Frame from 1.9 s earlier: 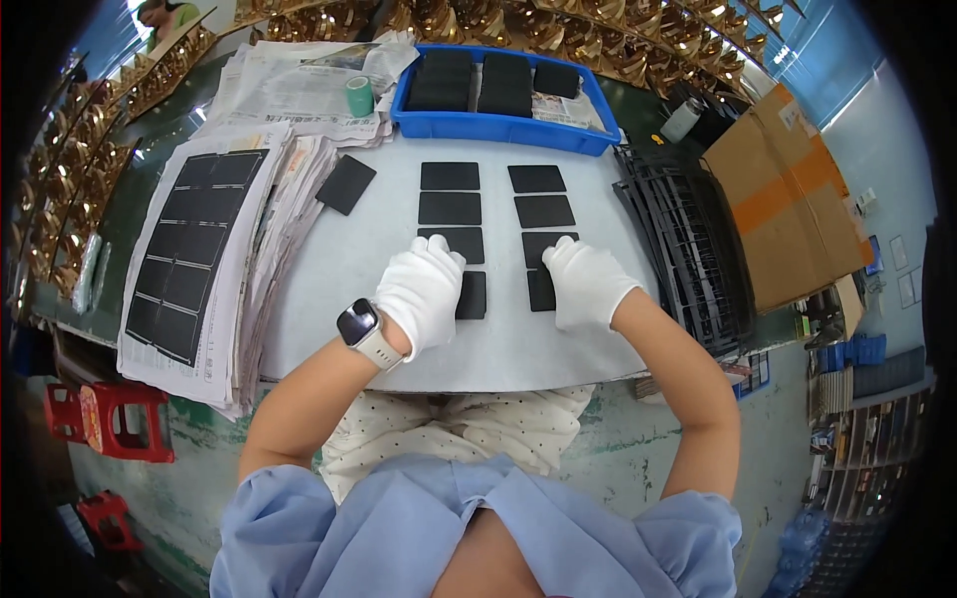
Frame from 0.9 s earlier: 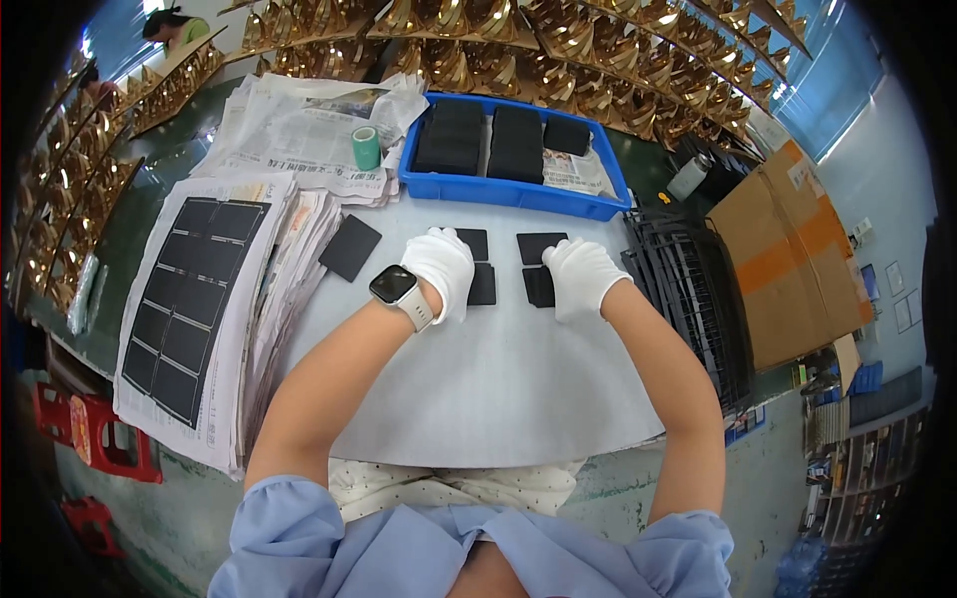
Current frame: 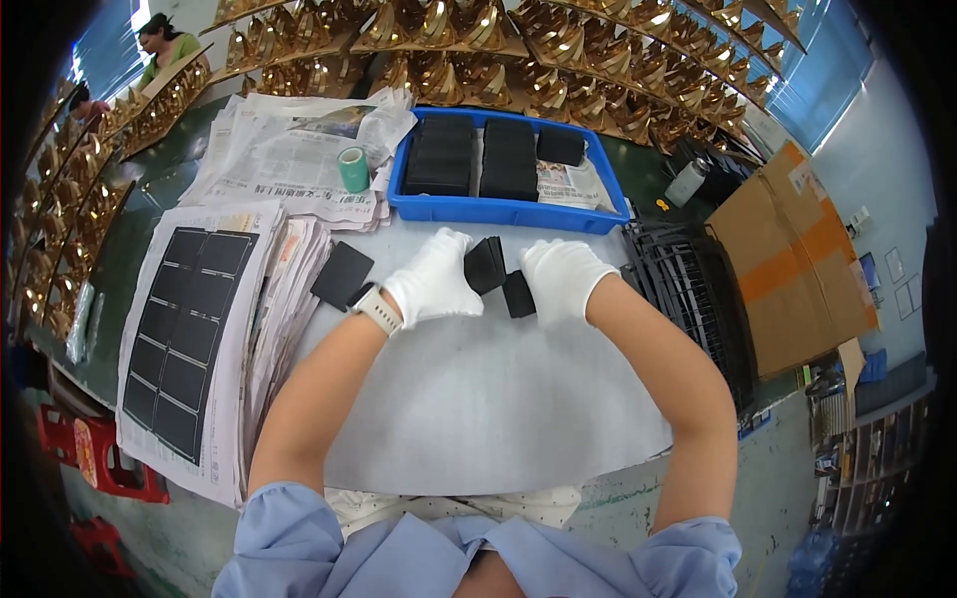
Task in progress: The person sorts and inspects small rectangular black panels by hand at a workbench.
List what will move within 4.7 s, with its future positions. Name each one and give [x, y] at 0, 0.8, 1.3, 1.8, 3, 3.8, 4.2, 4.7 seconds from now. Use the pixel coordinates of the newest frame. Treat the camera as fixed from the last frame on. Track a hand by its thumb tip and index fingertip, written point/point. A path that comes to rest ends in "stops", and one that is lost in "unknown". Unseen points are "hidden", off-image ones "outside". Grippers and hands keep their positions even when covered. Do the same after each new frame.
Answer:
black ten-panel sheet: [182, 332] [182, 332] [182, 332] [182, 332] [182, 332] [166, 235] [481, 329] [477, 358]
stack of small black panels: [483, 265] [498, 337] [515, 272] [530, 209] hidden hidden hidden hidden
stack of small black panels: [519, 293] [502, 336] [517, 271] [530, 209] hidden hidden hidden hidden
left hand: [463, 288]/[456, 253] [496, 358]/[506, 314] [490, 362]/[505, 330] [470, 281]/[490, 298] [468, 279]/[494, 294] [449, 252]/[488, 275] [341, 227]/[391, 222] [370, 281]/[403, 280]
right hand: [544, 294]/[534, 266] [474, 373]/[466, 297] [457, 351]/[451, 297] [551, 189]/[549, 181] [323, 170]/[329, 161] [336, 45]/[338, 56] [623, 126]/[616, 134] [577, 311]/[539, 303]

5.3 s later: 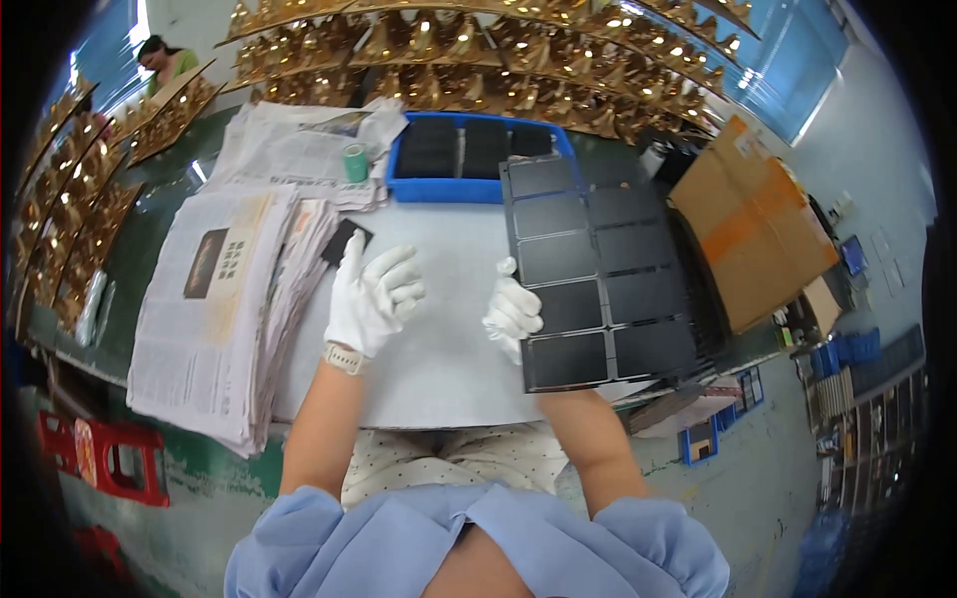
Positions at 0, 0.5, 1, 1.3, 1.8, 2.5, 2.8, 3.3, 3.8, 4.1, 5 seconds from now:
black ten-panel sheet: [595, 269] [608, 266] [539, 280] [460, 264] [460, 269] [459, 272] [457, 270] [459, 262] [459, 260] [462, 262] [460, 271]
left hand: [353, 227]/[410, 240] [365, 234]/[414, 253] [340, 232]/[410, 238] [365, 234]/[398, 232] [368, 239]/[397, 230] [362, 237]/[395, 236] [362, 237]/[390, 231] [357, 235]/[391, 228] [356, 234]/[390, 227] [358, 234]/[389, 229] [363, 237]/[394, 233]
right hand: [540, 257]/[515, 270] [539, 263]/[510, 269] [517, 259]/[504, 280] [539, 240]/[518, 246] [540, 244]/[519, 239] [539, 246]/[514, 251] [541, 246]/[516, 245] [542, 246]/[520, 236] [548, 247]/[524, 236] [551, 248]/[525, 238] [546, 238]/[516, 239]

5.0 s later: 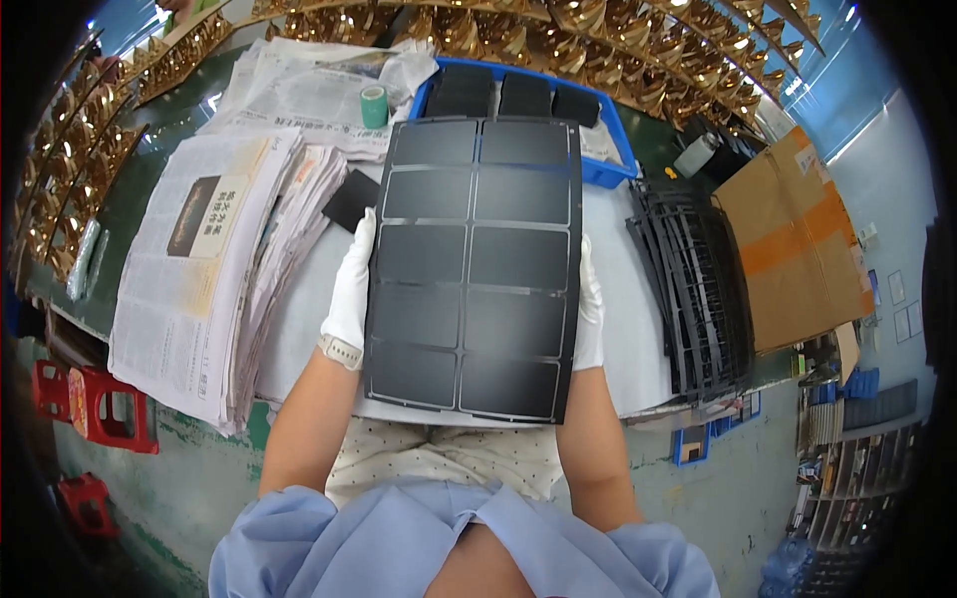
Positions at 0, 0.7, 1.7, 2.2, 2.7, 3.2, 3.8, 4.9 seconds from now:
black ten-panel sheet: [470, 260] [467, 266] [634, 286] [639, 295] [639, 296] [639, 291] [640, 288] [631, 285]
left hand: [354, 208]/[393, 204] [357, 207]/[390, 205] [326, 210]/[388, 211] [341, 212]/[401, 213] [340, 211]/[399, 215] [340, 207]/[400, 216] stops
right hand: [578, 229]/[540, 224] [557, 227]/[530, 228] [573, 259]/[541, 257] [588, 261]/[551, 258] [589, 263]/[547, 258] [590, 260]/[547, 257] [581, 269]/[536, 261] [568, 267]/[511, 277]

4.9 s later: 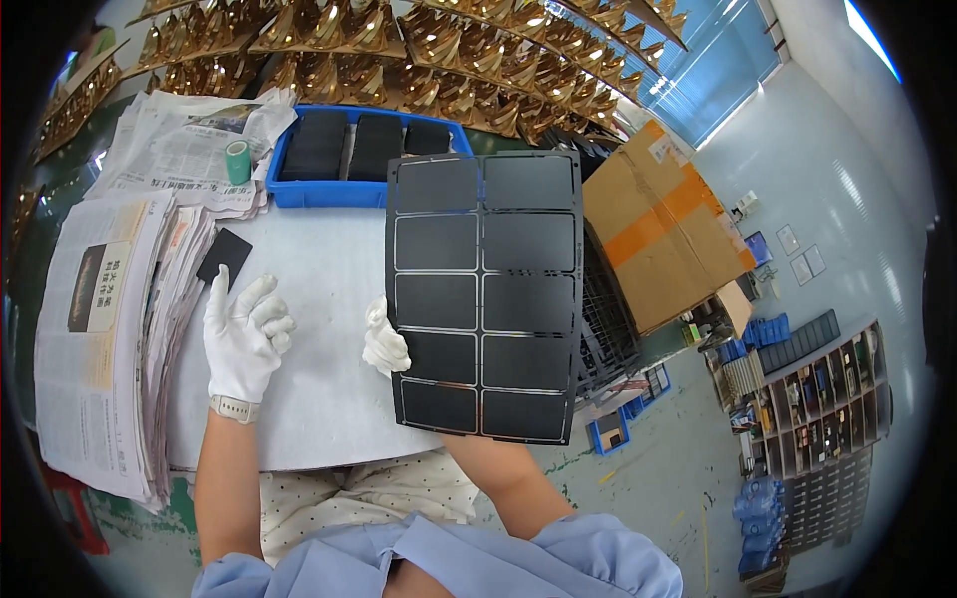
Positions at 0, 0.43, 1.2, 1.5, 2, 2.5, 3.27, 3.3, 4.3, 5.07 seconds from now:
right hand: [417, 291]/[366, 310] [408, 290]/[357, 307] [429, 290]/[379, 300] [428, 292]/[379, 300] [426, 292]/[378, 299] [426, 294]/[378, 300] [425, 289]/[379, 297] stops

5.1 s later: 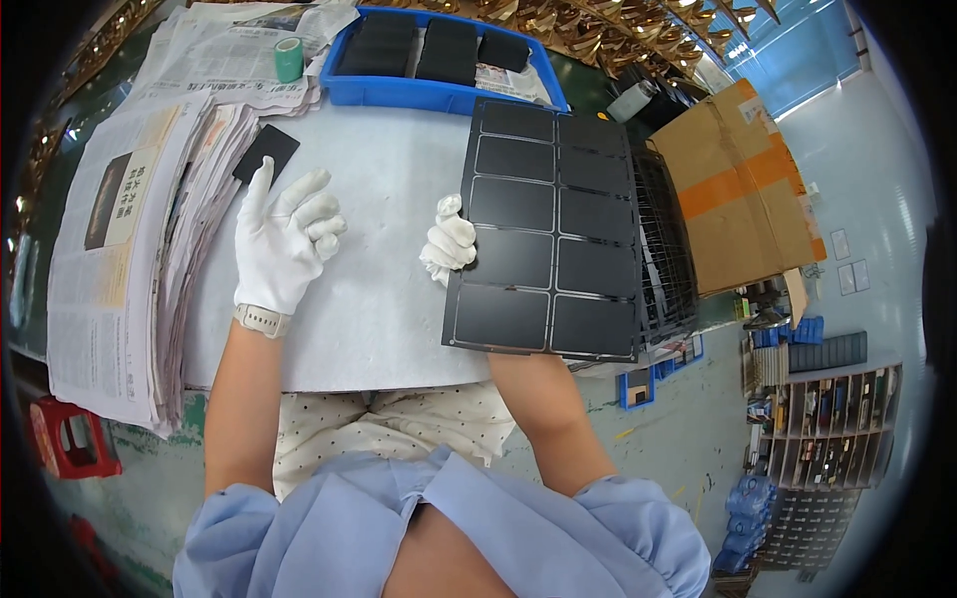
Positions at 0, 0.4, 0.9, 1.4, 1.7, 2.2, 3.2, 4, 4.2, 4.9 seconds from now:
black ten-panel sheet: [555, 221] [553, 220] [542, 208] [471, 157] [415, 123] [412, 119] [409, 120] [411, 111] stops
left hand: [249, 162]/[311, 168] [347, 189]/[406, 242] [450, 263]/[423, 289] [376, 215]/[358, 233] [318, 189]/[310, 206] [308, 193]/[285, 215] [294, 184]/[284, 188] [292, 180]/[284, 181] [290, 178]/[286, 178] [265, 162]/[300, 156]
right hand: [497, 194]/[447, 199] [494, 192]/[443, 195] [484, 194]/[425, 196] [527, 189]/[492, 171] [566, 165]/[495, 136] [562, 169]/[493, 138] [519, 189]/[502, 171] [514, 188]/[498, 174] [507, 183]/[495, 172] [504, 177]/[493, 165]

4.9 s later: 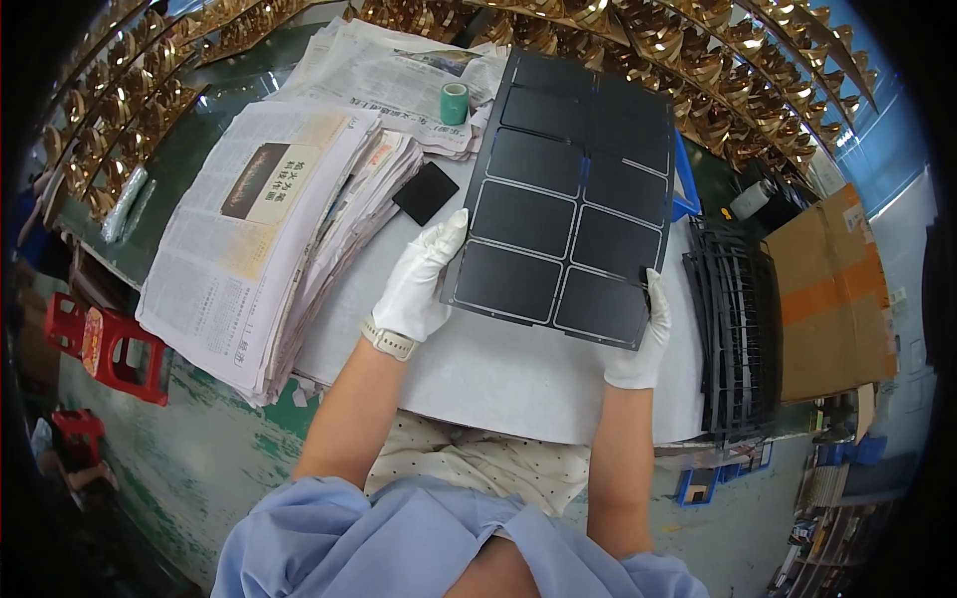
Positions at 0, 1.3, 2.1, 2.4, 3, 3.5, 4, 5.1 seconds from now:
black ten-panel sheet: [580, 191] [555, 194] [538, 263] [550, 308] [512, 296] [513, 278] [510, 294] [514, 326]
left hand: [444, 207]/[473, 209] [425, 196]/[449, 194] [468, 219]/[481, 228] [502, 247]/[505, 256] [487, 240]/[483, 207] [480, 237]/[477, 207] [482, 234]/[476, 198] [540, 308]/[542, 262]
right hand: [643, 271]/[635, 258] [629, 276]/[624, 266] [687, 257]/[668, 246] [667, 133]/[694, 147] [632, 102]/[658, 129] [621, 115]/[650, 130] [634, 100]/[665, 119] [486, 268]/[469, 238]

